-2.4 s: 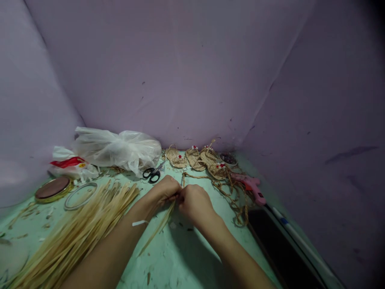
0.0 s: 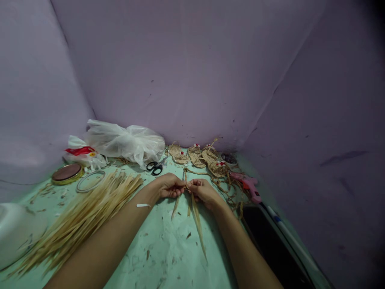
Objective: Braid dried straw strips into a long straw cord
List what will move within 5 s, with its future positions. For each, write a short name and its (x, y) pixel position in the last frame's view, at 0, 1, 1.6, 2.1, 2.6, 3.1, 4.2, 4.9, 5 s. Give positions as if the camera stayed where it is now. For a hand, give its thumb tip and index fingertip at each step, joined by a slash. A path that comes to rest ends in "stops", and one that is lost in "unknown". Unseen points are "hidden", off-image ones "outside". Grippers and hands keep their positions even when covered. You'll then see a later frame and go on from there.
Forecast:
left hand: (187, 185)/(184, 189) (186, 189)/(182, 189) (181, 191)/(179, 193) (181, 178)/(180, 184) (181, 192)/(180, 193) (183, 191)/(181, 190) (181, 189)/(181, 191) (171, 188)/(171, 191) (166, 184)/(167, 186)
right hand: (186, 186)/(190, 190) (196, 180)/(195, 181) (185, 190)/(187, 193) (183, 188)/(185, 190) (183, 192)/(184, 192) (187, 195)/(187, 196) (186, 189)/(184, 188) (184, 190)/(186, 192) (184, 191)/(185, 193)

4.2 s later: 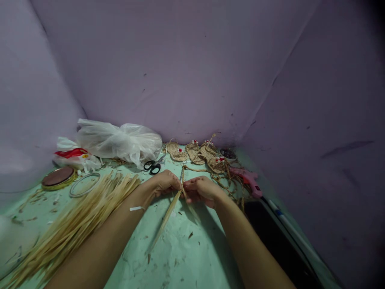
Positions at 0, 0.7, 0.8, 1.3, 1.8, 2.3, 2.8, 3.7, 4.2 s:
straw strip: hidden hidden hidden hidden (122, 202) (130, 198) (158, 206) (169, 217) hidden
left hand: (180, 188)/(180, 190) (170, 188)/(170, 191) (164, 183)/(165, 186) (129, 192)/(126, 190) (135, 180)/(138, 180) (149, 179)/(150, 180) (175, 190)/(175, 192) (180, 192)/(180, 194) (186, 192)/(184, 194)

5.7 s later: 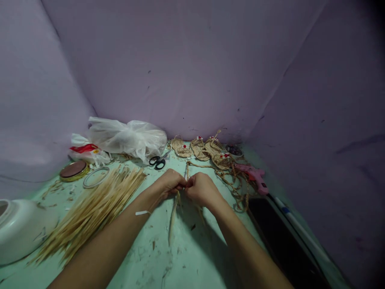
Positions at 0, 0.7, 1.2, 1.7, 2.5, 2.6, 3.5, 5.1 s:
left hand: (186, 185)/(181, 185) (182, 187)/(182, 188) (177, 189)/(176, 191) (188, 201)/(188, 195) (184, 189)/(184, 192) (182, 190)/(184, 193) unknown

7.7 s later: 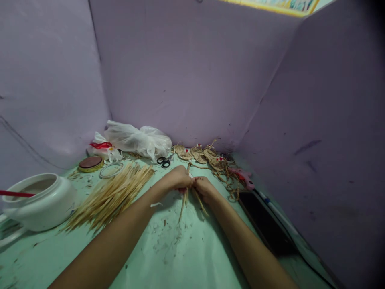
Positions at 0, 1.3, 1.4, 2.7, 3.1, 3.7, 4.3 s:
right hand: (190, 186)/(190, 186) (190, 188)/(191, 191) (189, 189)/(189, 191) (190, 185)/(192, 186) (189, 186)/(189, 187) (190, 188)/(190, 189) (190, 192)/(191, 194)

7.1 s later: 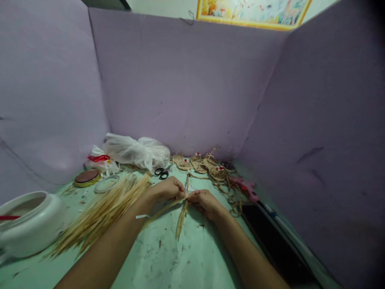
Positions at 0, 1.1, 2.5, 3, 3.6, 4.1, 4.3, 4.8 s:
long straw strip: (162, 211) (160, 229) (167, 227) (192, 242) (205, 238) (212, 226) (212, 226) (211, 235)
left hand: (185, 196)/(184, 198) (184, 195)/(183, 197) (185, 196)/(184, 200) (191, 198)/(183, 201) stops

